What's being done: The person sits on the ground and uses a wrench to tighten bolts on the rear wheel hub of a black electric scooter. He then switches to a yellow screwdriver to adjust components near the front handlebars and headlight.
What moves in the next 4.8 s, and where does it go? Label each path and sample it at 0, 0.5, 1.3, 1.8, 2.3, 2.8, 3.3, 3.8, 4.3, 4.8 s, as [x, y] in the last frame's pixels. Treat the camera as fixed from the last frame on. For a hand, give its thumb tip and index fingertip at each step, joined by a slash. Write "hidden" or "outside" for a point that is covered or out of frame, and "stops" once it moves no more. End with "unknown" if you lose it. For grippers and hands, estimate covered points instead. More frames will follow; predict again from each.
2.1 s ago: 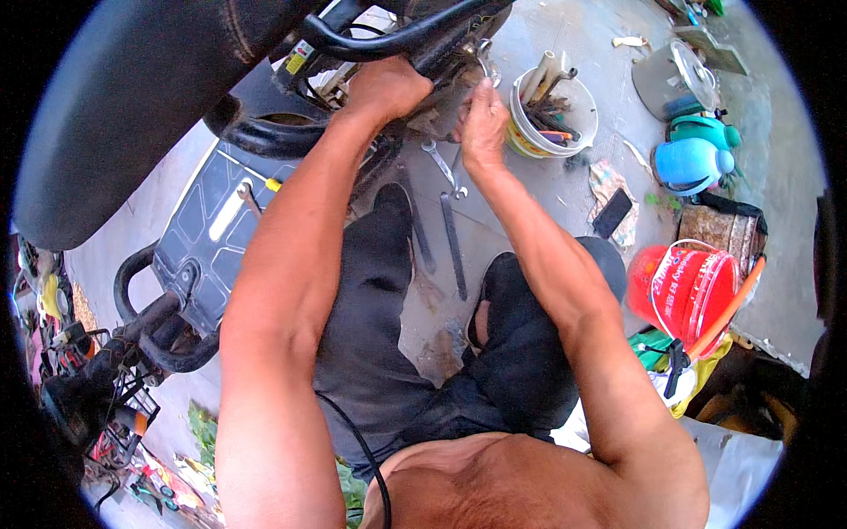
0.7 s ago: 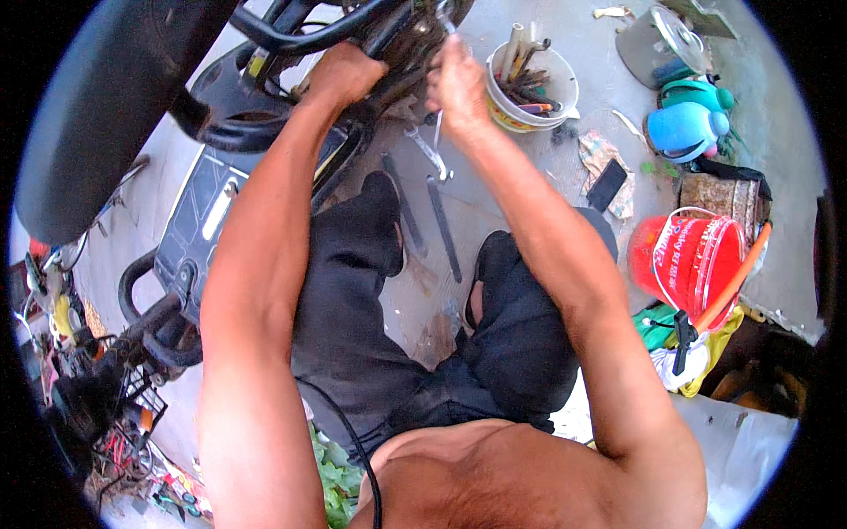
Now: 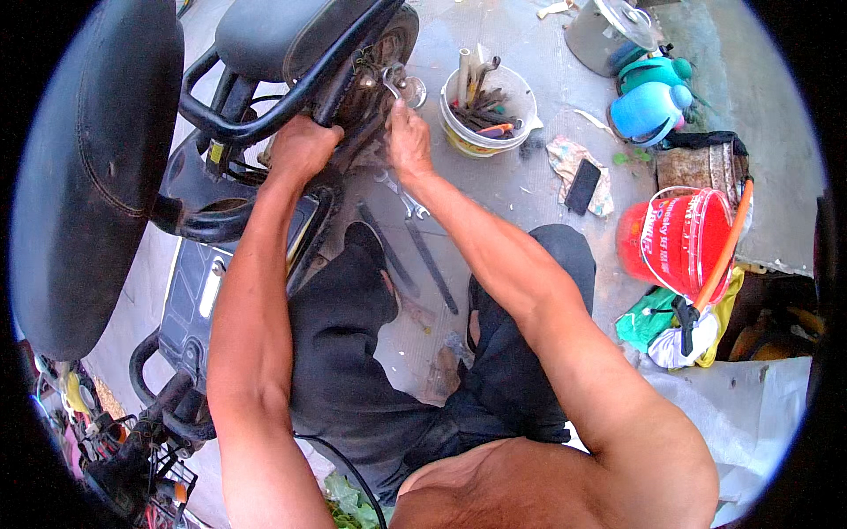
silver offset ring wrench: [401, 132] [391, 132] [360, 158] [396, 136] [376, 137] [371, 168] [397, 138] [369, 145] [387, 158] [396, 144]
right hand: [398, 104]/[388, 128] [388, 109]/[383, 133] [380, 94]/[362, 121] [389, 106]/[384, 131] [380, 109]/[363, 136] [387, 94]/[369, 122] [388, 110]/[387, 131] [381, 110]/[360, 140] [395, 105]/[381, 140] [388, 113]/[386, 127]

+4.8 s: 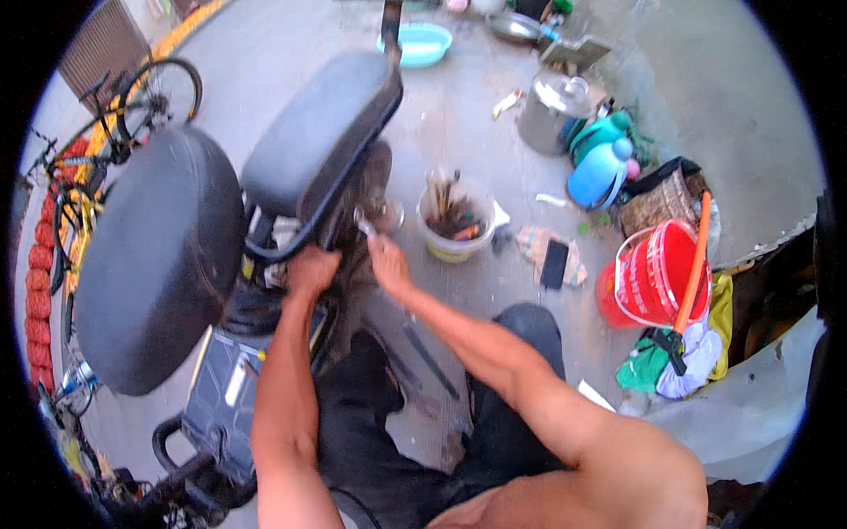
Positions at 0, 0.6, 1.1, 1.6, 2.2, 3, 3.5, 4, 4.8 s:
silver offset ring wrench: [383, 261] [356, 283] [383, 257] [369, 256] [384, 267] [385, 244] [365, 281] [383, 249] [369, 277]
right hand: [373, 236]/[373, 247] [367, 227]/[355, 254] [374, 233]/[374, 253] [365, 236]/[358, 258] [382, 229]/[377, 256] [370, 233]/[376, 238] [370, 226]/[358, 251] [372, 234]/[378, 246] [369, 231]/[362, 261]

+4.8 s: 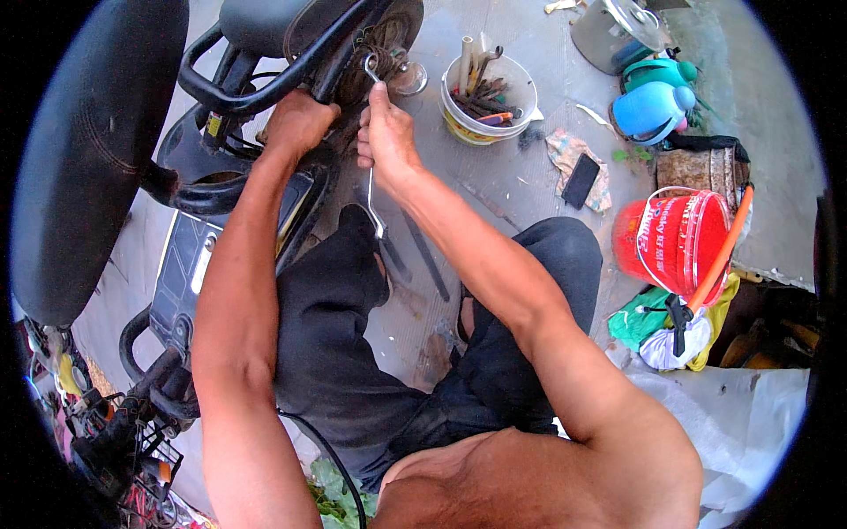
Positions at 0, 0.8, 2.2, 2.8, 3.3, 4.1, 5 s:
silver offset ring wrench: [372, 143] [399, 104] [397, 104] [366, 149] [405, 110] [365, 140] [401, 101]
right hand: [382, 85]/[366, 121] [384, 88]/[394, 102] [382, 88]/[390, 102] [380, 86]/[363, 122] [391, 93]/[401, 113] [377, 89]/[360, 124] [386, 89]/[396, 98]

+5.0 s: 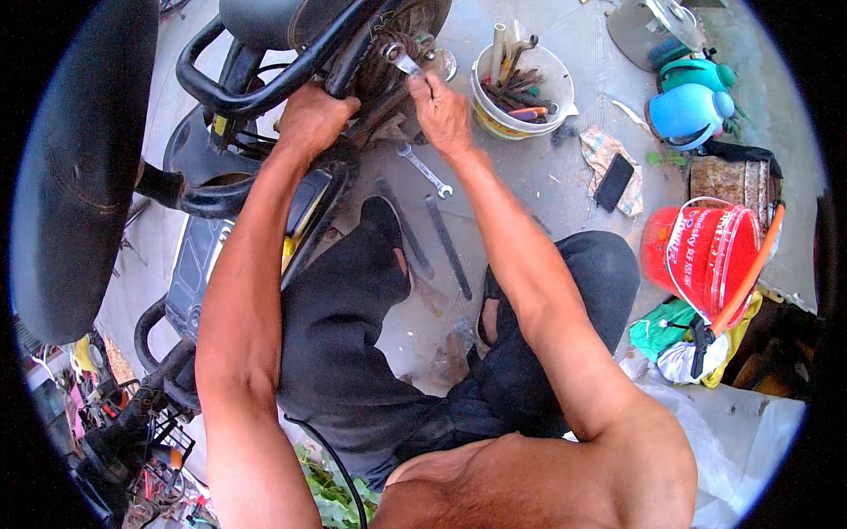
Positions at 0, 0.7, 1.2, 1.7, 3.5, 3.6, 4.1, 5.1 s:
silver offset ring wrench: [426, 93] [386, 152] [434, 102] [426, 91] [392, 136] [389, 140] [434, 104] [398, 143]
left hand: [356, 104]/[336, 107] [347, 101]/[326, 100] [346, 102]/[328, 104] [352, 105]/[334, 105] [349, 103]/[326, 99] [347, 102]/[324, 99] [349, 103]/[329, 100] [352, 103]/[326, 93]
right hand: [409, 80]/[421, 89] [410, 72]/[386, 109] [420, 82]/[426, 104] [404, 80]/[419, 89] [401, 79]/[386, 117] [401, 77]/[383, 116] [419, 88]/[423, 110] [419, 75]/[394, 114]

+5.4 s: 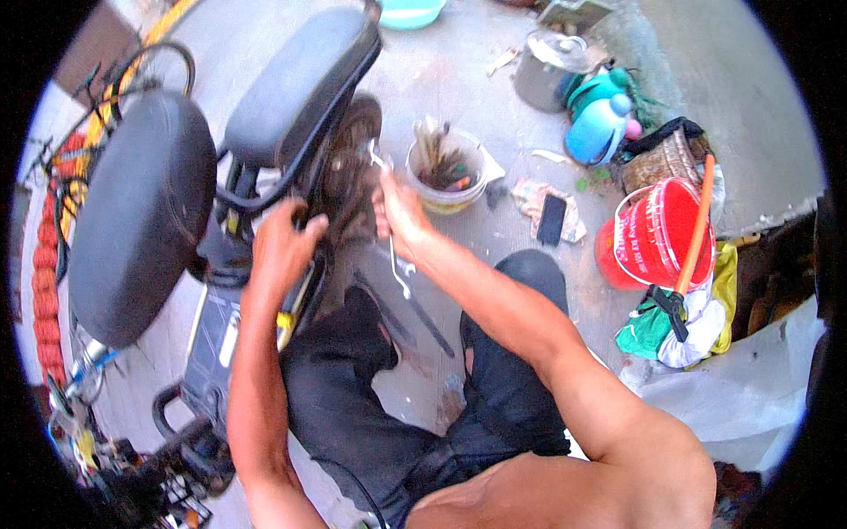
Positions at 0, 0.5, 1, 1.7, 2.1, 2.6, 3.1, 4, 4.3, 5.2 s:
silver offset ring wrench: [390, 222] [429, 230] [418, 232] [417, 231] [415, 236] [434, 255] [425, 244] [383, 197] [376, 201] [342, 230]
right hand: [390, 170]/[379, 201] [422, 187]/[418, 216] [409, 192]/[403, 221] [404, 195]/[402, 221] [402, 202]/[402, 217] [423, 222]/[426, 235] [416, 222]/[417, 237] [375, 189]/[379, 196] [368, 194]/[373, 201] [348, 199]/[337, 218]

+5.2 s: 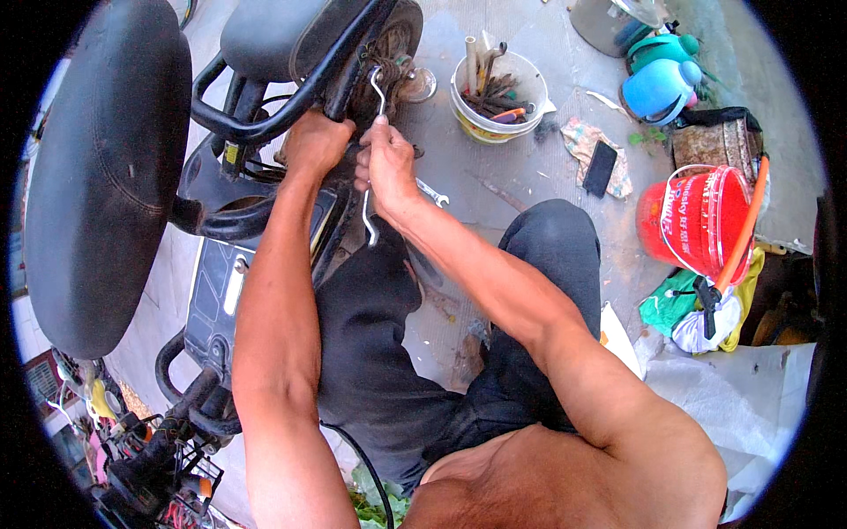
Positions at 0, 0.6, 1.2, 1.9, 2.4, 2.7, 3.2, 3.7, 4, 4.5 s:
silver offset ring wrench: [372, 159] [411, 140] [398, 138] [413, 141] [405, 130] [400, 137] [384, 160] [409, 129] [409, 114] [376, 159]
right hand: [381, 120]/[366, 143] [403, 116]/[398, 138] [393, 119]/[387, 140] [416, 106]/[405, 132] [397, 114]/[399, 133] [395, 116]/[392, 138] [391, 107]/[379, 135] [403, 115]/[401, 142] [403, 110]/[401, 131] [389, 106]/[374, 137]

